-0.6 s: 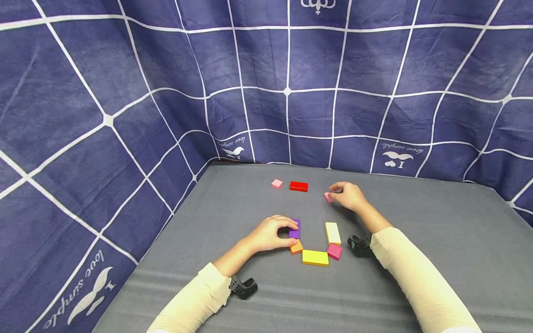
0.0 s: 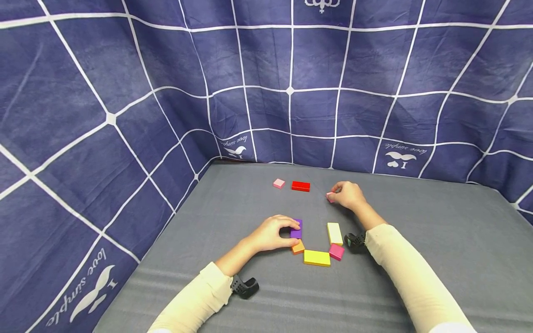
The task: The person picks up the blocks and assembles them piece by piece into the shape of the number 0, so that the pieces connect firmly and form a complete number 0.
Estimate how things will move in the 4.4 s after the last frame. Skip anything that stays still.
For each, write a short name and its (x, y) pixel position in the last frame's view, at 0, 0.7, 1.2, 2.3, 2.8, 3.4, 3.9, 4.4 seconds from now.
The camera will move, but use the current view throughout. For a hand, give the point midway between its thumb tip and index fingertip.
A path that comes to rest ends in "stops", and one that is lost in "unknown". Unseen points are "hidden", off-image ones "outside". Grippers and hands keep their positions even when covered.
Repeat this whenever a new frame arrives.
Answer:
small light pink square block: (330, 198) (327, 207) (324, 214) (325, 217) stops
left hand: (297, 239) (297, 239) (297, 238) (297, 238) (297, 238) (297, 238) (297, 239) (292, 219)
right hand: (330, 195) (326, 206) (323, 214) (325, 217) (334, 220) (334, 225) stops

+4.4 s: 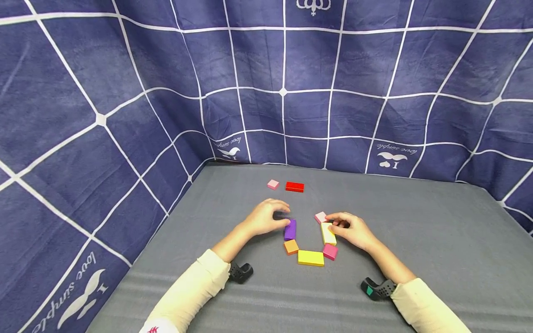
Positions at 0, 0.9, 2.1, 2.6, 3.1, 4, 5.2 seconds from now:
small light pink square block: (272, 184) (274, 184) (286, 195) (294, 206) (294, 212) stops
left hand: (286, 219) (272, 185) (283, 197) (292, 208) (293, 213) (292, 215) (290, 218)

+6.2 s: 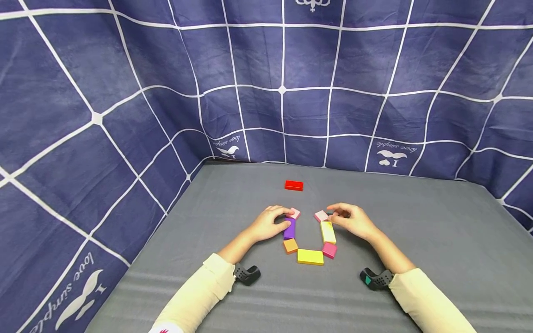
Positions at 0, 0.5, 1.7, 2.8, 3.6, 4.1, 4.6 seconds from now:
red rectangular block: (294, 185) (294, 185) (292, 186) (303, 201) (306, 208) stops
right hand: (327, 216) (307, 187) (291, 188) (303, 202) (305, 210) stops

